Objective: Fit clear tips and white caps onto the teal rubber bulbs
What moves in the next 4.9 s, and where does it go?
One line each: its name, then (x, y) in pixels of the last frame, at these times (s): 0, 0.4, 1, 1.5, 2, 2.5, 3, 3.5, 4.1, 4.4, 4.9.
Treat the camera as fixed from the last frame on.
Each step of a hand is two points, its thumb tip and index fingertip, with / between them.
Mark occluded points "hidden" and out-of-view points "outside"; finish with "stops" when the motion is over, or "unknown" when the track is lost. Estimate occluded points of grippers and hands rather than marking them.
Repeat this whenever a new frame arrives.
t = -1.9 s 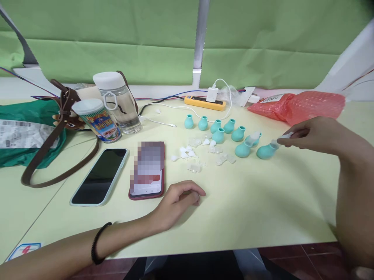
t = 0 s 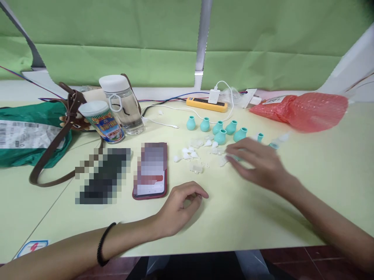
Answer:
clear plastic tip: (197, 169) (197, 173) (197, 180) (200, 189) (199, 187) (199, 187) (196, 185) (196, 184) (198, 185) (199, 187) (195, 187)
left hand: (202, 197)/(210, 202) (196, 193)/(205, 192) (194, 188)/(197, 175) (200, 194)/(201, 187) (202, 191)/(200, 184) (202, 192)/(201, 185) (201, 188)/(200, 182) (201, 188)/(200, 182) (201, 192)/(201, 184) (200, 193)/(203, 186) (199, 192)/(200, 184)
right hand: (231, 159)/(226, 155) (200, 176)/(196, 170) (203, 183)/(200, 179) (208, 169)/(205, 163) (210, 166)/(206, 166) (208, 187)/(203, 183) (209, 188)/(202, 186) (205, 195)/(201, 184) (204, 194)/(199, 179) (204, 188)/(200, 184) (223, 159)/(215, 155)

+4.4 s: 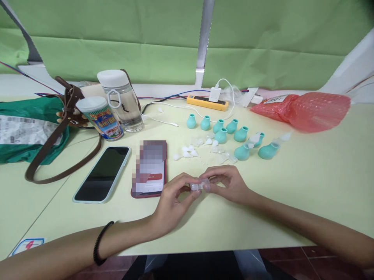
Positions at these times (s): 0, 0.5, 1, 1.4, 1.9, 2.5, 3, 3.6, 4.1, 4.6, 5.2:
teal rubber bulb: (221, 136) (221, 136) (221, 136) (221, 136) (221, 136) (215, 150) (219, 178) (225, 187) (220, 187) (219, 189) (196, 198)
clear plastic tip: (199, 186) (195, 186) (196, 184) (198, 185) (197, 181) (193, 179) (195, 179) (200, 187) (198, 188) (198, 192) (189, 179)
left hand: (200, 192)/(203, 185) (199, 191)/(200, 183) (200, 190)/(203, 178) (202, 192)/(201, 183) (198, 188)/(198, 173) (195, 182)/(198, 173) (198, 184)/(198, 177) (203, 190)/(203, 186) (203, 193)/(204, 185) (206, 203)/(206, 186) (195, 185)/(201, 180)
right hand: (204, 187)/(200, 183) (223, 158)/(216, 154) (221, 162)/(217, 157) (244, 128)/(252, 116) (220, 133)/(229, 134) (220, 148)/(224, 140) (210, 187)/(206, 176) (213, 192)/(213, 186) (210, 193)/(209, 183) (208, 207)/(207, 186) (211, 156)/(209, 148)

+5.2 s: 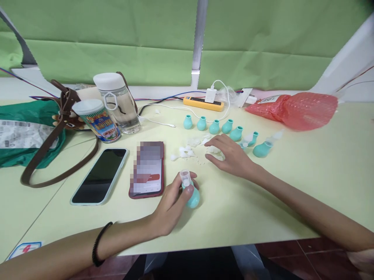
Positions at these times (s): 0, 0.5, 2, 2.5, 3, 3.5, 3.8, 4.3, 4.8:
teal rubber bulb: (192, 197) (181, 196) (181, 194) (180, 196) (190, 191) (228, 139) (225, 139) stops
clear plastic tip: (185, 178) (194, 183) (194, 187) (193, 187) (206, 180) (233, 129) hidden hidden hidden
white pointed cap: (190, 153) (191, 152) (201, 183) (200, 185) (215, 175) (237, 124) hidden hidden hidden
left hand: (191, 184)/(197, 179) (195, 187)/(196, 188) (199, 193)/(202, 188) (199, 194)/(203, 194) (201, 201)/(197, 171) (196, 187)/(201, 181) (196, 188)/(202, 183) (195, 191)/(202, 185) (194, 187)/(198, 180)
right hand: (207, 156)/(205, 148) (194, 154)/(196, 154) (212, 187)/(201, 181) (210, 189)/(202, 186) (224, 179)/(217, 175) (233, 121)/(237, 123) (228, 119)/(232, 112) (200, 146)/(192, 136) (197, 145)/(193, 142)

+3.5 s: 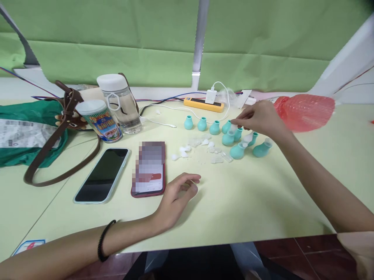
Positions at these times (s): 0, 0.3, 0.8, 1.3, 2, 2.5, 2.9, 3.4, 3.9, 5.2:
clear plastic tip: (196, 143) (196, 143) (196, 143) (197, 143) (192, 184) (193, 184) (194, 185) (193, 185) (193, 183) (195, 186)
left hand: (197, 186)/(202, 180) (197, 187)/(203, 182) (196, 190)/(203, 184) (196, 185)/(199, 179) (200, 185)/(195, 181) (203, 189)/(200, 181) (204, 192)/(201, 183) (203, 189)/(200, 183) (203, 191)/(200, 179) (202, 193)/(202, 183)
right hand: (233, 122)/(237, 123) (229, 119)/(232, 113) (201, 146)/(193, 136) (198, 145)/(194, 142) (207, 166)/(203, 163) (206, 186)/(202, 181) (205, 190)/(202, 185) (206, 187)/(202, 188) (202, 186)/(202, 182) (200, 185)/(197, 186)

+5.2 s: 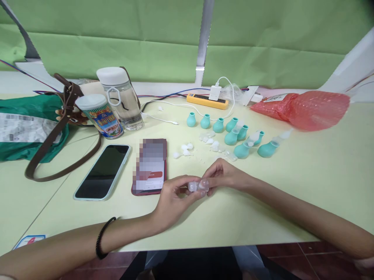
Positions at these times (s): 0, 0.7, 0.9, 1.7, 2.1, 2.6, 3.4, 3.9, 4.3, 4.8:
teal rubber bulb: (258, 138) (258, 138) (260, 137) (231, 155) (217, 177) (217, 190) (219, 194) (217, 203) (218, 196) (201, 194)
clear plastic tip: (198, 186) (197, 185) (198, 187) (193, 182) (191, 180) (199, 190) (200, 194) (201, 205) (196, 199) (204, 177)
left hand: (204, 193)/(204, 183) (205, 191)/(203, 183) (206, 193)/(204, 185) (203, 186)/(201, 184) (195, 179)/(189, 194) (203, 188)/(191, 202) (210, 198)/(196, 206) (202, 215)/(193, 214) (204, 206)/(197, 205) (202, 189)/(207, 177)
right hand: (203, 185)/(199, 186) (259, 135)/(261, 123) (257, 140)/(255, 130) (231, 161)/(229, 148) (209, 184)/(208, 180) (213, 189)/(208, 189) (216, 199)/(215, 200) (218, 216)/(218, 212) (210, 217)/(204, 202) (203, 197)/(204, 181)

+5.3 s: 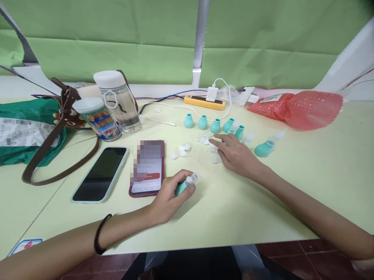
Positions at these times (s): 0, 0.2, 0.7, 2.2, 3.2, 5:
teal rubber bulb: (182, 187) (184, 189) (184, 189) (182, 189) (183, 190) (270, 137)
clear plastic tip: (193, 179) (194, 180) (194, 180) (194, 182) (192, 183) (282, 128)
white pointed cap: (212, 147) (212, 148) (212, 147) (201, 178) (200, 180) (290, 122)
left hand: (195, 184)/(196, 183) (198, 186)/(197, 184) (197, 186)/(196, 185) (199, 187)/(199, 190) stops
right hand: (223, 151)/(212, 141) (222, 147)/(209, 147) (218, 146)/(212, 147) (206, 183)/(199, 180) (206, 187)/(199, 184) (292, 83)/(296, 81)

